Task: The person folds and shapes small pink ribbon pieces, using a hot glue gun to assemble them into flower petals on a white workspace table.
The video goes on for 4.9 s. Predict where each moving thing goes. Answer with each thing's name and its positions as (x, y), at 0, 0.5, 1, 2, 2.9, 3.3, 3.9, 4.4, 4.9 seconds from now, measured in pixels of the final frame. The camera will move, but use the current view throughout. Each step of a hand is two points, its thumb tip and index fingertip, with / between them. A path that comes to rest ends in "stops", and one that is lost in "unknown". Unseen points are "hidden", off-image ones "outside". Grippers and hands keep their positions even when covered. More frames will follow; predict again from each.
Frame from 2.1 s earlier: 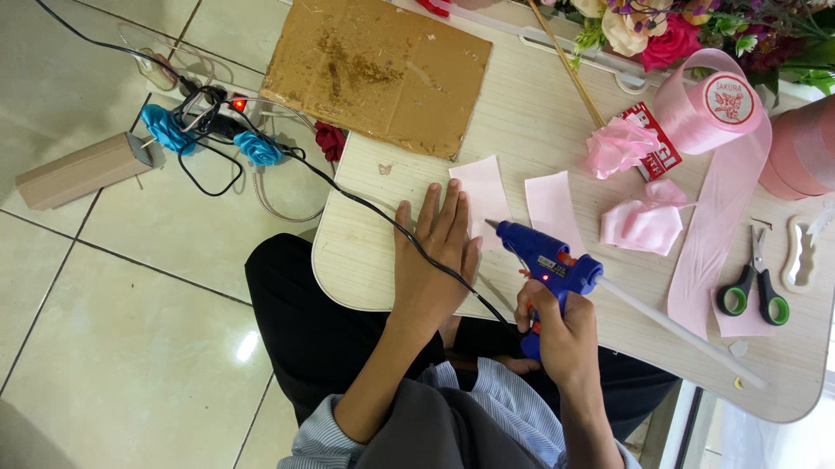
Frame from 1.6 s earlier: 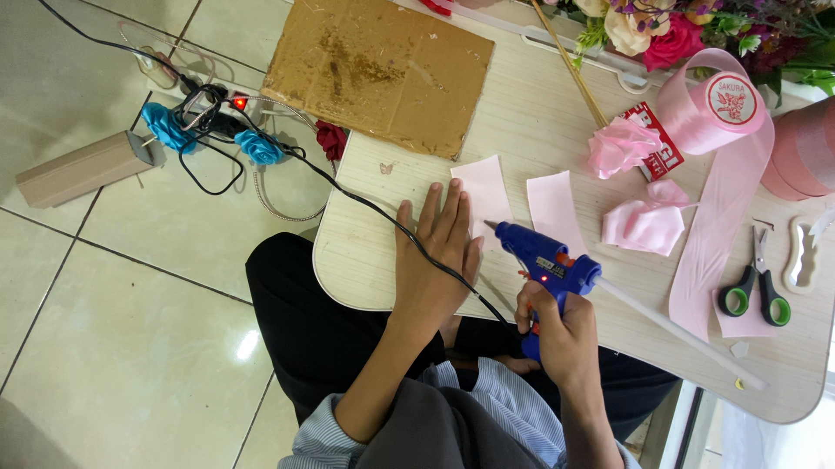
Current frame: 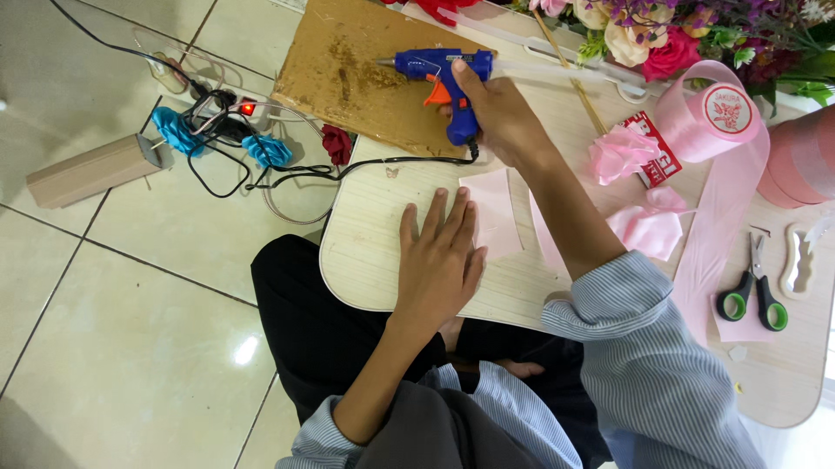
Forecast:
blue hot glue gun: (447, 72) (454, 76) (454, 76) (454, 76) (454, 76) (454, 76) (454, 76) (447, 63) (589, 196)
small pink ribbon piece: (492, 212) (492, 212) (488, 206) (489, 201) (491, 202) (491, 202) (492, 209) (485, 206) (481, 191)
left hand: (486, 247)/(475, 205) (483, 248)/(473, 205) (487, 249)/(475, 205) (487, 249)/(475, 205) (485, 249)/(474, 205) (488, 250)/(474, 206) (482, 250)/(480, 226) (478, 251)/(480, 233) (479, 256)/(494, 223)
right hand: (449, 59)/(443, 102) (535, 246)/(512, 226) (500, 232)/(496, 229) (491, 243)/(490, 236) (493, 250)/(496, 230) (496, 253)/(494, 233) (496, 115)/(500, 146) (448, 94)/(451, 111) (551, 228)/(544, 217)

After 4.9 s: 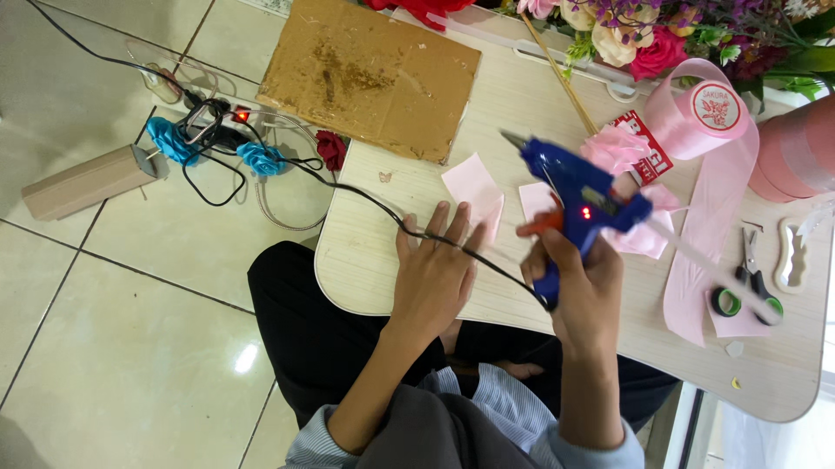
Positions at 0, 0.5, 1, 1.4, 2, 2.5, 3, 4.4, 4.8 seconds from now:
blue hot glue gun: (581, 195) (555, 251) (543, 245) (550, 240) (552, 239) (572, 218) (446, 54) (444, 67) (444, 67)
left hand: (475, 258)/(489, 225) (472, 270)/(492, 238) (473, 267)/(493, 238) (475, 267)/(492, 239) (475, 267)/(491, 240) (475, 266)/(492, 242) (474, 260)/(489, 238) (479, 258)/(503, 225) (480, 255)/(491, 227)
right hand: (544, 228)/(538, 218) (530, 274)/(517, 297) (525, 274)/(519, 300) (532, 267)/(525, 295) (535, 266)/(529, 292) (546, 238)/(533, 274) (453, 56)/(443, 86) (499, 216)/(497, 214) (499, 213)/(504, 213)

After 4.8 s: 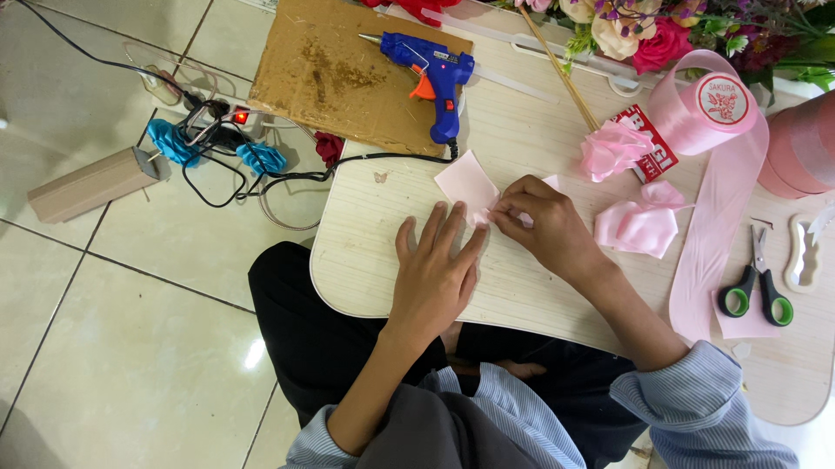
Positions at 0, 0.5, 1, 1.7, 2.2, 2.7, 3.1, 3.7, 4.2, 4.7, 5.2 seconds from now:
small pink ribbon piece: (468, 186) (467, 186) (465, 185) (464, 185) (463, 185) (462, 186) (463, 186) (493, 193) (480, 221) (482, 238) (479, 233)
left hand: (475, 257)/(486, 229) (477, 257)/(484, 226) (475, 256)/(482, 222) (477, 257)/(482, 220) (476, 257)/(480, 221) (476, 257)/(480, 222) (476, 258)/(481, 224) (467, 254)/(469, 226) (465, 231)/(468, 236) (457, 228)/(463, 208) (460, 258)/(465, 245)
right hand: (494, 214)/(500, 214) (493, 214)/(500, 215) (492, 208)/(498, 215) (490, 210)/(500, 213) (490, 207)/(501, 210) (483, 207)/(501, 207) (489, 207)/(501, 201) (504, 216)/(509, 216) (502, 249)/(495, 233) (509, 266)/(498, 259) (498, 269)/(495, 258)

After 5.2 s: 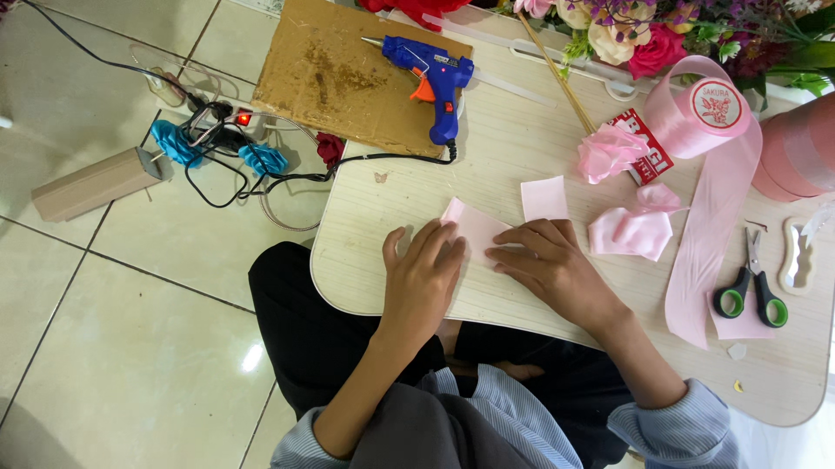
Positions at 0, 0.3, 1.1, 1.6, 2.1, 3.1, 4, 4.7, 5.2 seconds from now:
small pink ribbon piece: (478, 232) (476, 232) (469, 226) (462, 223) (463, 223) (461, 224) (461, 222) (463, 223) (469, 224)
left hand: (459, 256)/(464, 244) (459, 263)/(466, 251) (458, 266)/(467, 251) (458, 264)/(473, 244) (458, 268)/(472, 250) (470, 273)/(481, 245) (472, 279)/(481, 242) (474, 274)/(486, 242) (480, 277)/(483, 243)
right hand: (495, 267)/(493, 256) (490, 270)/(489, 257) (495, 251)/(488, 242) (482, 226)/(474, 221) (484, 228)/(479, 221) (481, 226)/(477, 217) (485, 231)/(479, 227) (496, 236)/(483, 238) (467, 120)/(475, 151)

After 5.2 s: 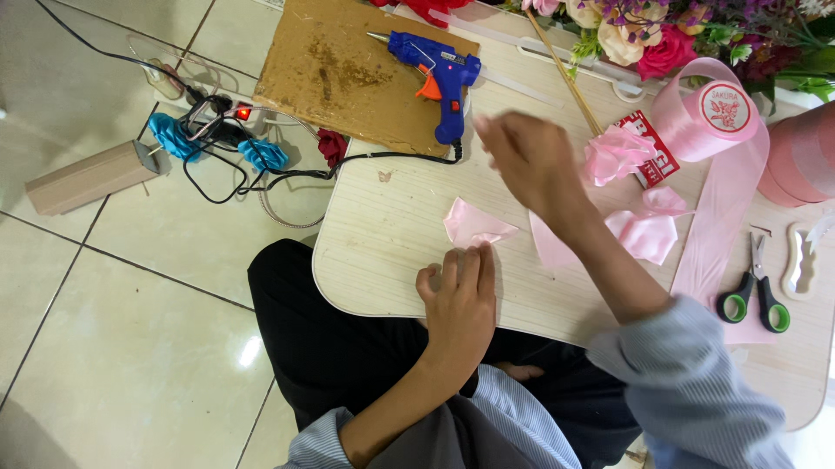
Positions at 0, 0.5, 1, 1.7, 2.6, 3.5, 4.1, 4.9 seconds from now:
blue hot glue gun: (444, 65) (475, 45) (582, 214) (550, 250) (556, 245) (575, 218) (514, 104) (506, 108)
brown cardboard sheet: (367, 74) (367, 74) (349, 92) (331, 124) stops
right hand: (476, 120)/(482, 151) (454, 102)/(456, 82) (575, 251)/(554, 229) (544, 283)/(538, 305) (548, 275)/(551, 312) (562, 238)/(553, 266) (528, 117)/(516, 137) (530, 120)/(517, 143)

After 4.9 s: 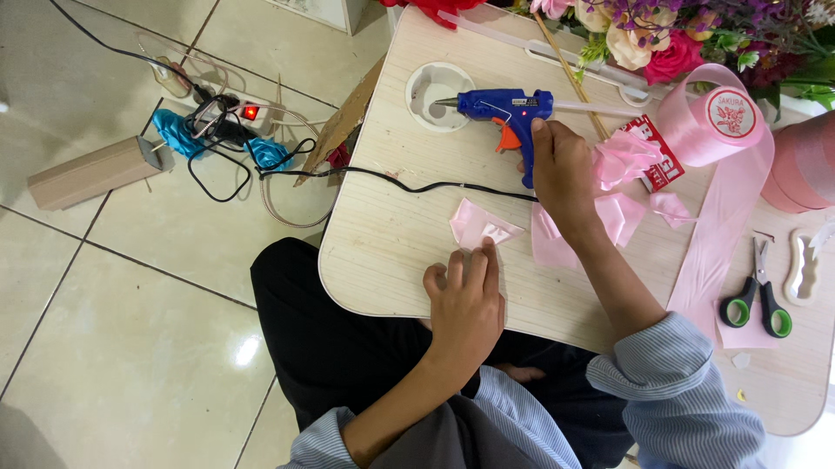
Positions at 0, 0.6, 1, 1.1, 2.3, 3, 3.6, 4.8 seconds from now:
blue hot glue gun: (514, 109) (513, 113) (513, 113) (513, 113) (514, 112) (578, 201) (559, 252) (558, 246)
right hand: (538, 122)/(524, 145) (525, 156)/(535, 145) (500, 239)/(490, 238) (502, 238)/(489, 235) (520, 133)/(550, 145) (548, 245)/(555, 257) (552, 288)/(550, 296) (550, 279)/(558, 307)

